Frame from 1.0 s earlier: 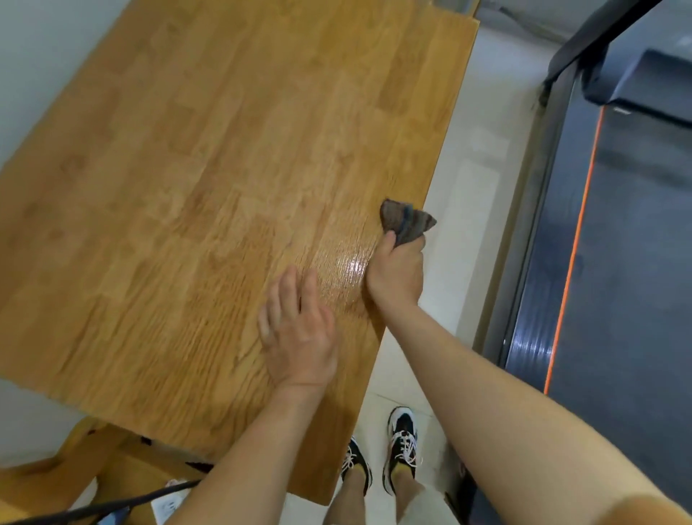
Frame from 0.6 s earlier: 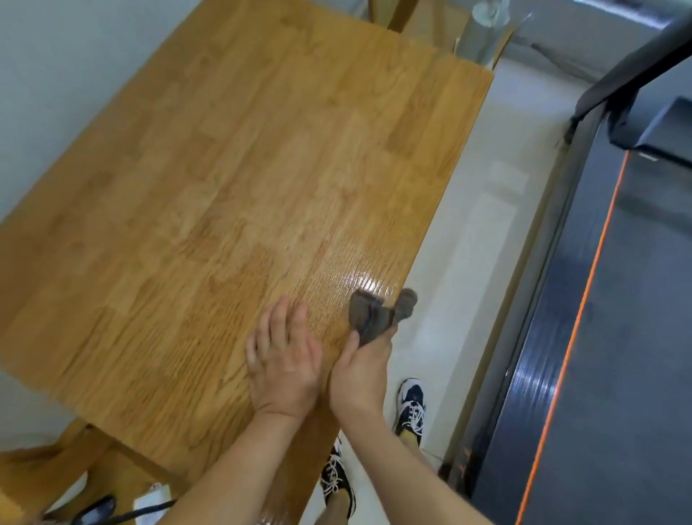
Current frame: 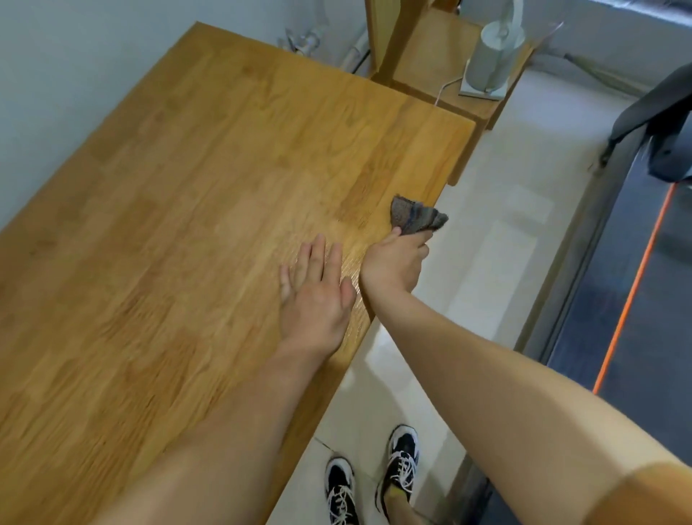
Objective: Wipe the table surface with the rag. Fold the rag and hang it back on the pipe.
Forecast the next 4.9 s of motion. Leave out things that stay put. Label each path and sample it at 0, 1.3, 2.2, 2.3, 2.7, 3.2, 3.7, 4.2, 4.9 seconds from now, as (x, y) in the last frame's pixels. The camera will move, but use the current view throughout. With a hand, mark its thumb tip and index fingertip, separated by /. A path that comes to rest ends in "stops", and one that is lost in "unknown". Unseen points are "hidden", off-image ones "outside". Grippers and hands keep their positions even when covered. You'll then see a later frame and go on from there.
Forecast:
striped gray rag: (415, 217) (370, 174) (368, 182) (382, 189) (335, 150) outside (297, 197) (320, 198) (315, 210)
left hand: (345, 277)/(334, 241) (340, 237)/(338, 209) (348, 187)/(330, 197) (360, 194)/(344, 213) (284, 120)/(296, 138) (108, 70)/(88, 37) (326, 269)/(319, 254) (285, 248)/(280, 246) (241, 243)/(228, 237)
right hand: (401, 230)/(434, 232) (379, 205)/(377, 184) (363, 160)/(325, 164) (368, 166)/(348, 176) (340, 114)/(324, 110) outside (376, 171)/(371, 175) (351, 144)/(364, 128) (325, 146)/(331, 143)

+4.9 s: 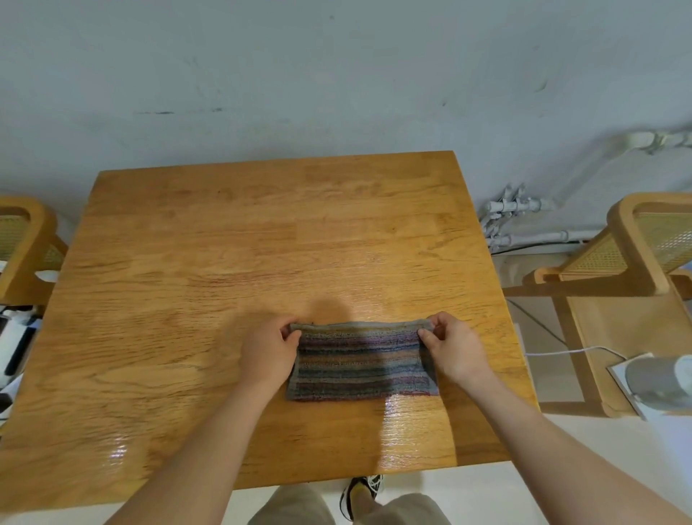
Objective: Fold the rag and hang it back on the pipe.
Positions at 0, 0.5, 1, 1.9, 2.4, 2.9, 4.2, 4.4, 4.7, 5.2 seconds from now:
striped gray rag: (362, 360) (357, 362) (402, 373) (677, 453) outside outside (672, 130) (664, 132) (662, 131) (657, 131)
left hand: (297, 327)/(298, 311) (298, 332)/(299, 327) (325, 345)/(331, 343) (621, 395)/(634, 373) outside outside (645, 125)/(641, 114) (639, 143)/(626, 126) (638, 140)/(621, 125) (629, 139)/(618, 130)
right hand: (420, 328)/(427, 330) (419, 332)/(412, 324) (480, 385)/(476, 385) outside outside outside outside outside outside outside

